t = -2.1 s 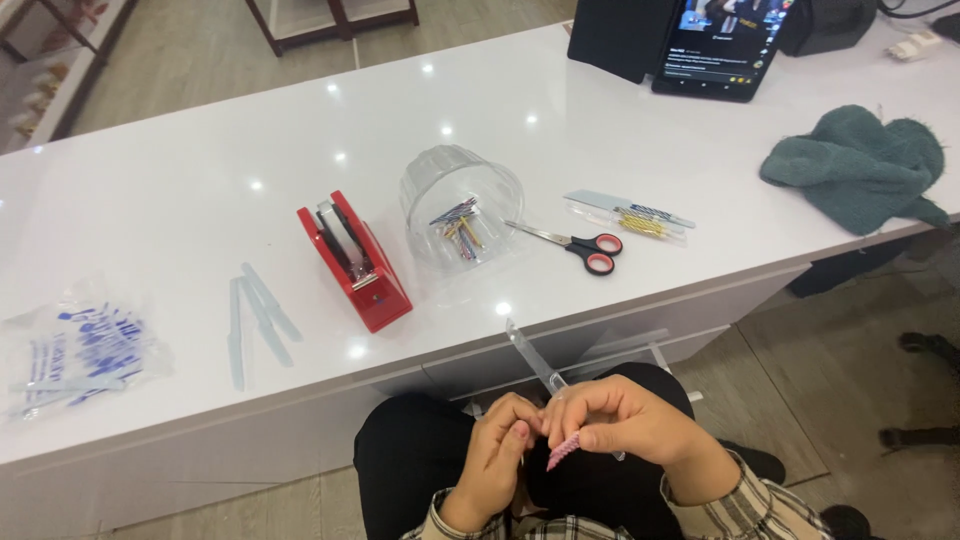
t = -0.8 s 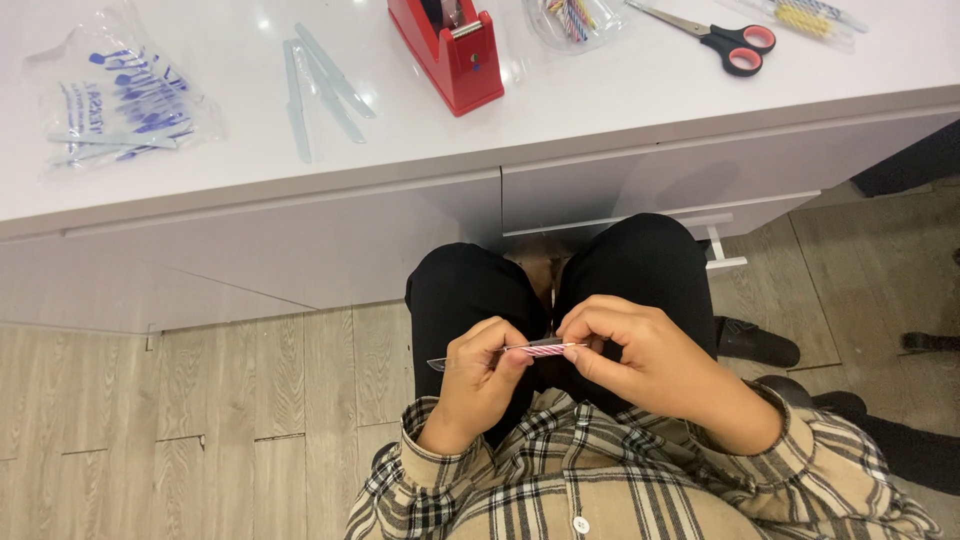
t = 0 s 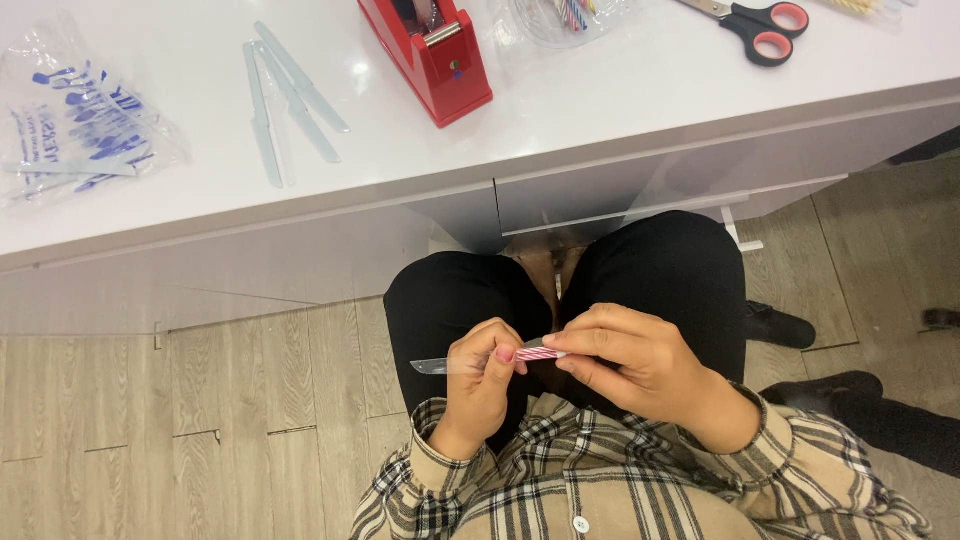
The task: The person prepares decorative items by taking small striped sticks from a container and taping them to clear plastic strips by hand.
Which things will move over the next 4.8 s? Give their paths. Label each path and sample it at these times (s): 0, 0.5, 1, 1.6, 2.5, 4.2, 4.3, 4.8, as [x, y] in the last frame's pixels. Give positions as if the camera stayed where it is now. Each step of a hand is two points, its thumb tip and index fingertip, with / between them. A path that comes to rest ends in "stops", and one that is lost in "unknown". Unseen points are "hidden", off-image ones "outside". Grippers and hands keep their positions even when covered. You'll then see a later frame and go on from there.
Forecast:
clear plastic knife: [502, 357] [501, 352] [504, 353] [503, 357] [445, 347] hidden hidden outside
pink striped candles: [537, 354] [529, 348] [525, 350] [532, 351] [465, 337] hidden hidden outside
left hand: [511, 338]/[521, 374] [516, 349]/[523, 366] [498, 364]/[530, 366] [519, 347]/[533, 365] [439, 332]/[464, 360] [520, 298]/[523, 316] [543, 300]/[549, 318] outside
right hand: [556, 354]/[543, 343] [560, 353]/[549, 332] [545, 354]/[537, 336] [543, 357]/[539, 339] [562, 60]/[536, 54] [491, 79]/[484, 92] [515, 155]/[512, 170] outside

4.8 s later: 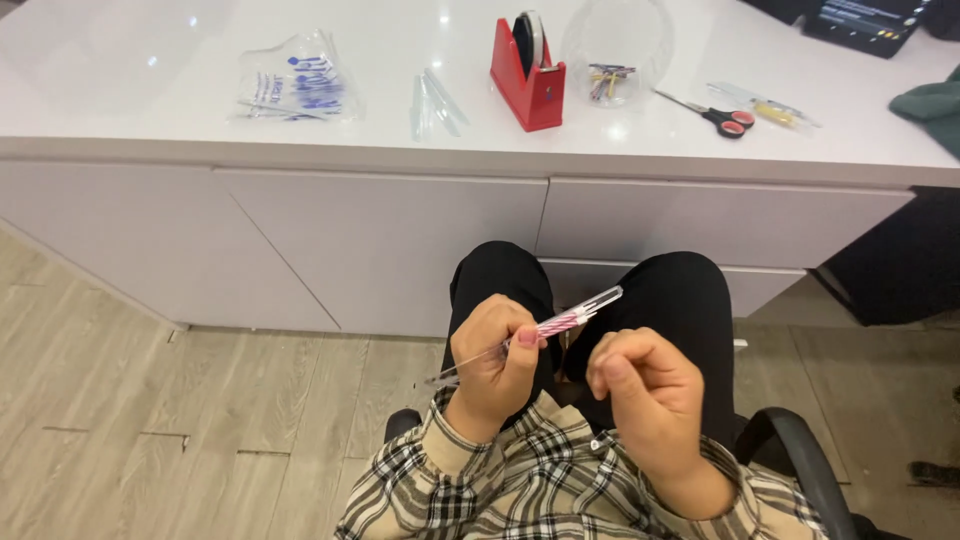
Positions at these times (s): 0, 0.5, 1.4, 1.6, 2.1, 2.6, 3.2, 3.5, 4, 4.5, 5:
clear plastic knife: [531, 334] [519, 367] [515, 374] [521, 380] [529, 379] [512, 361] [517, 391] [535, 411] [548, 421] [540, 408] [551, 402]
pink striped candles: [555, 324] [541, 352] [539, 360] [545, 366] [551, 361] [534, 348] [543, 391] [555, 419] [569, 432] [561, 409] [569, 406]
left hand: [527, 324]/[534, 348] [524, 362]/[521, 369] [517, 365]/[516, 379] [531, 376]/[527, 382] [545, 375]/[538, 376] [514, 352]/[519, 367] [519, 371]/[531, 406] [536, 389]/[532, 427] [551, 395]/[546, 438] [537, 388]/[549, 421] [547, 380]/[557, 422]
right hand: [607, 359]/[601, 382] [548, 360]/[546, 378] [543, 372]/[535, 352] [547, 363]/[537, 354] [550, 351]/[542, 336] [542, 356]/[526, 340] [538, 391]/[539, 363] [565, 407]/[556, 392] [581, 414]/[567, 406] [598, 422]/[562, 398] [565, 421]/[563, 395]

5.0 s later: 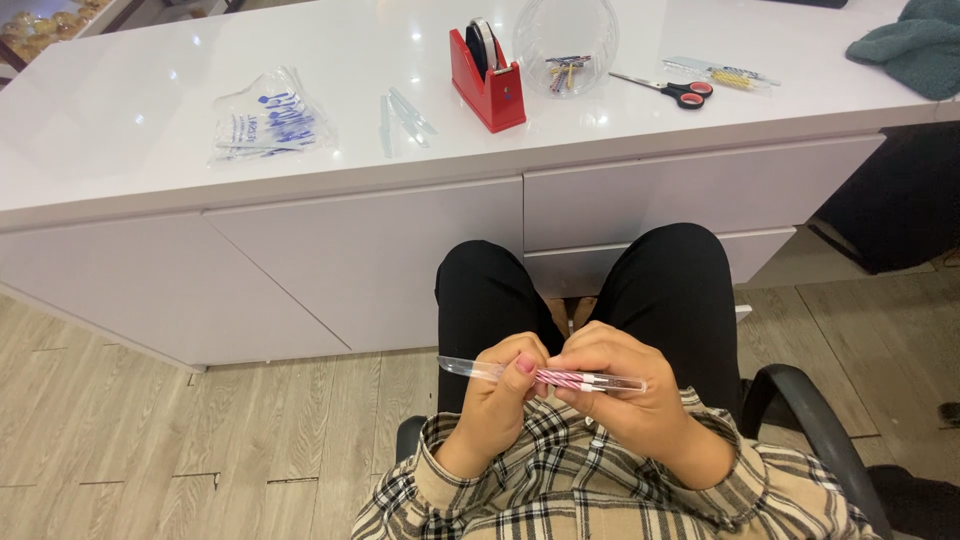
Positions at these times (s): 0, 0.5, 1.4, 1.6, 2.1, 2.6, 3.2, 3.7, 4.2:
clear plastic knife: [540, 375] [540, 375] [505, 305] [530, 265] [772, 34] [744, 44] [729, 59] stops
pink striped candles: [558, 378] [559, 383] [529, 303] [549, 263] [778, 35] [754, 45] [737, 62] stops
left hand: [533, 354]/[548, 395] [537, 345]/[536, 392] [504, 289]/[518, 332] [522, 258]/[538, 297] [496, 224]/[503, 240] [440, 236]/[433, 228] [426, 214]/[420, 211] [373, 169]/[393, 191] [411, 166]/[405, 139]
right hand: [554, 393]/[549, 367] [549, 389]/[543, 372] [589, 311]/[584, 292] [613, 264]/[608, 253] [830, 57]/[827, 53] [808, 70]/[792, 72] [790, 83]/[783, 79] unknown

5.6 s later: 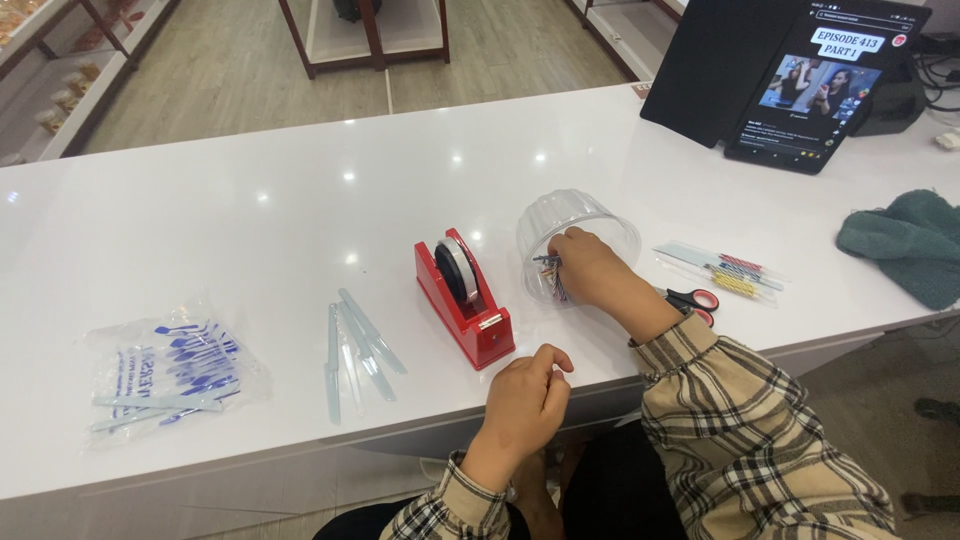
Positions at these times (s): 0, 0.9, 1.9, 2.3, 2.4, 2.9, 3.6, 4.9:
blue striped candles: [549, 262] [555, 251] [614, 389] [577, 404] [558, 410] [515, 400] [488, 400] [583, 438]
clear plastic container: [576, 243] [576, 243] [576, 243] [576, 243] [576, 243] [576, 243] [598, 251] [619, 257]
left hand: [552, 378]/[564, 372] [564, 377]/[570, 371] [553, 374]/[575, 382] [572, 416]/[580, 402] [561, 416]/[566, 412] [520, 410]/[514, 409] [485, 406]/[488, 407] [578, 442]/[575, 441]
right hand: [572, 263]/[554, 257] [570, 258]/[561, 247] [604, 398]/[594, 379] [578, 411]/[559, 404] [575, 396]/[558, 374] [561, 271]/[555, 278] [575, 276]/[571, 279] [624, 421]/[623, 419]

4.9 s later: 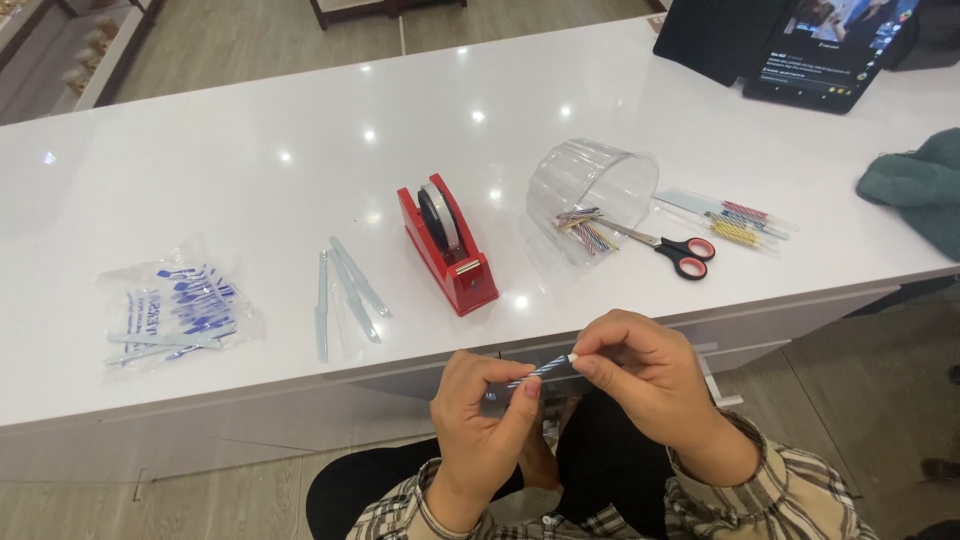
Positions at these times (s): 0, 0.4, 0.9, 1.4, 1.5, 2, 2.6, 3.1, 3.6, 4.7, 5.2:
blue striped candles: [537, 374] [542, 377] [538, 383] [533, 387] [534, 389] [536, 381] [514, 376] [507, 372] [499, 372] [502, 381] [504, 385]
clear plastic container: [591, 198] [591, 198] [591, 198] [591, 198] [591, 198] [591, 198] [591, 198] [591, 198] [575, 196] stops
left hand: [531, 376]/[529, 376] [540, 382]/[535, 380] [534, 384]/[540, 390] [548, 383]/[552, 397] [550, 383]/[554, 395] [550, 377]/[552, 390] [523, 375]/[530, 380] [517, 371]/[522, 372] [507, 371]/[513, 377] [515, 382]/[515, 374] [512, 384]/[515, 379]
right hand: [579, 359]/[578, 357] [577, 361]/[576, 357] [576, 373]/[570, 366] [574, 383]/[566, 377] [573, 383]/[567, 378] [575, 375]/[566, 354] [581, 236]/[572, 232] [574, 235]/[572, 241] [564, 233]/[565, 240] [513, 387]/[503, 381] [513, 376]/[508, 378]

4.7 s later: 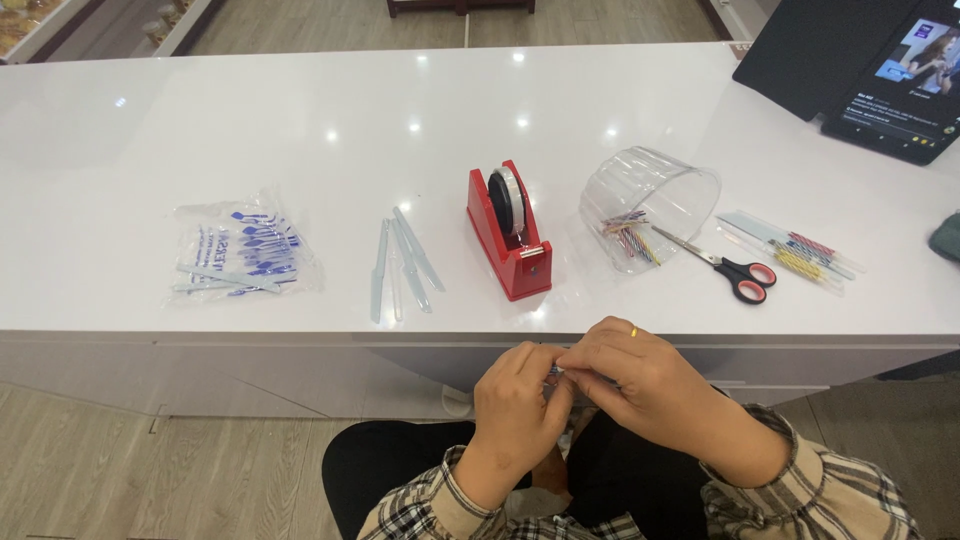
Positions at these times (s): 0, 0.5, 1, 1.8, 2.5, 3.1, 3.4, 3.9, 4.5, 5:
blue striped candles: [555, 370] [555, 375] [556, 376] [557, 378] [559, 356] [551, 363] [552, 372] [548, 371] [586, 383] [568, 415]
pale blue plastic knife: [378, 270] [378, 270] [378, 270] [378, 270] [378, 270] [378, 270] [378, 270] [378, 270] [367, 282] [288, 324]
left hand: [565, 374]/[566, 367] [561, 376]/[563, 372] [564, 378]/[561, 379] [575, 379]/[574, 375] [566, 367]/[560, 355] [553, 363]/[554, 355] [563, 368]/[561, 359] [558, 372]/[560, 368] [377, 347]/[361, 316] [273, 378]/[255, 363]
right hand: [568, 377]/[560, 369] [568, 367]/[562, 368] [558, 373]/[562, 373] [574, 373]/[571, 372] [588, 351]/[581, 347] [573, 376]/[571, 369] [573, 378]/[572, 369] [570, 383]/[560, 372] [602, 398]/[594, 397] [584, 427]/[575, 428]

